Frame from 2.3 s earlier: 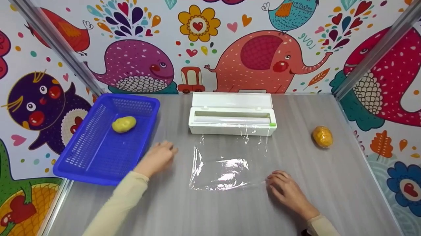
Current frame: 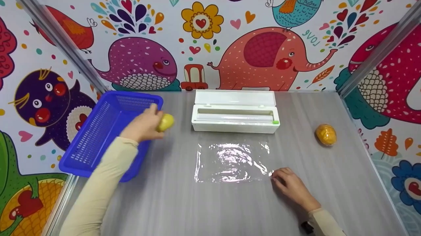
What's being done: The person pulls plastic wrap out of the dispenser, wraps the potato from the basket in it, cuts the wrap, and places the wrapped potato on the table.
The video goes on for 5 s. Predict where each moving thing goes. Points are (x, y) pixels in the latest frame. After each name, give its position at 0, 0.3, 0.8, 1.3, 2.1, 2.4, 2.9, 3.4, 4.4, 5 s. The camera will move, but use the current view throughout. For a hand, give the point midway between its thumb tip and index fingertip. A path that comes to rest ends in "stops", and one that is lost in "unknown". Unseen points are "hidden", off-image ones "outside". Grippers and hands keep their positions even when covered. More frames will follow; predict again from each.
yellow-green potato: (164, 122) (208, 144) (236, 158) (238, 159) (236, 154) stops
clear plastic wrap sheet: (234, 159) (234, 159) (234, 159) (234, 159) (234, 159) (235, 155) (236, 153) (236, 152) stops
left hand: (161, 128) (207, 150) (234, 165) (240, 163) (225, 167) (213, 179) (203, 170) (201, 163) (199, 154) (203, 151)
right hand: (273, 181) (271, 182) (272, 182) (271, 182) (273, 177) (273, 168) (273, 161) (272, 157) (269, 154) (268, 157)

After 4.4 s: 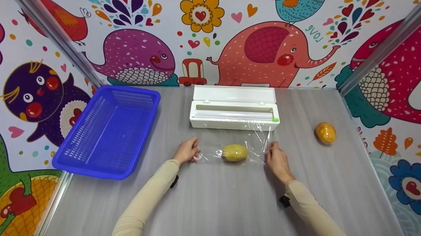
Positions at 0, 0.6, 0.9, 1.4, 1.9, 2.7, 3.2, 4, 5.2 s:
left hand: (198, 152) (202, 149) (199, 149) (199, 152) (197, 155) (233, 158) (233, 160) (230, 160) (232, 152)
right hand: (268, 152) (267, 155) (266, 156) (266, 156) (266, 156) (266, 159) (239, 160) (239, 153) (238, 151)

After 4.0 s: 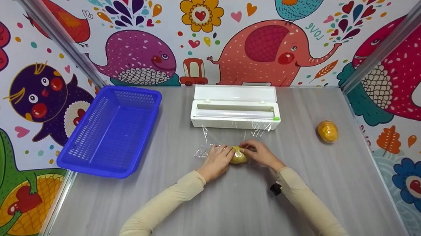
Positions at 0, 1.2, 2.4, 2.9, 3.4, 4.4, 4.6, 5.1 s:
yellow-green potato: (237, 155) (233, 146) (233, 137) (235, 135) (238, 135) stops
clear plastic wrap sheet: (236, 149) (233, 142) (233, 134) (235, 132) stops
left hand: (231, 159) (232, 151) (232, 138) (232, 133) (235, 134) (247, 127) (259, 124) (274, 119)
right hand: (240, 151) (238, 150) (237, 139) (236, 136) (239, 136) (269, 124) stops

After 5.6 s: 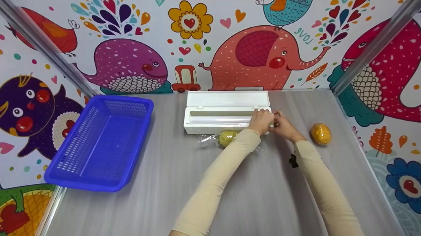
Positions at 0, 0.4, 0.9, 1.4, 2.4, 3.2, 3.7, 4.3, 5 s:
green slide cutter: (271, 124) (270, 123) (270, 123) (253, 123) hidden (185, 123) stops
left hand: (270, 126) (269, 127) (268, 127) (254, 126) unknown
right hand: (265, 128) (265, 129) (266, 130) (264, 128) (263, 127) (263, 126) (264, 126) (265, 127) (249, 130)

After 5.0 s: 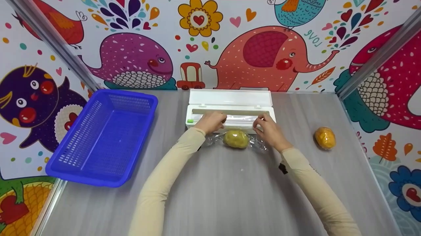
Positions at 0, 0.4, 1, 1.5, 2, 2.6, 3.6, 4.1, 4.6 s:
yellow-green potato: (236, 139) (236, 139) (237, 138) (236, 138) (236, 137) (235, 137) (234, 143) (230, 149) (230, 152)
clear plastic wrap sheet: (236, 137) (236, 137) (237, 137) (236, 137) (236, 137) (235, 137) (234, 143) (230, 150) (230, 152)
left hand: (224, 128) (231, 131) (232, 133) (229, 137) (228, 139) (222, 139) (235, 144) (228, 152) (229, 156)
right hand: (253, 131) (253, 131) (247, 138) (247, 138) (246, 140) (248, 143) (244, 143) (244, 150) (239, 161)

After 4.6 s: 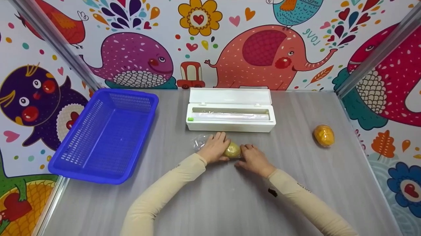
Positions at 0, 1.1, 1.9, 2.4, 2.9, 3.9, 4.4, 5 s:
left hand: (229, 154) (233, 141) (232, 149) (232, 150) stops
right hand: (239, 158) (241, 152) (243, 158) (243, 162) (242, 162) (244, 163) (240, 157) (237, 148)

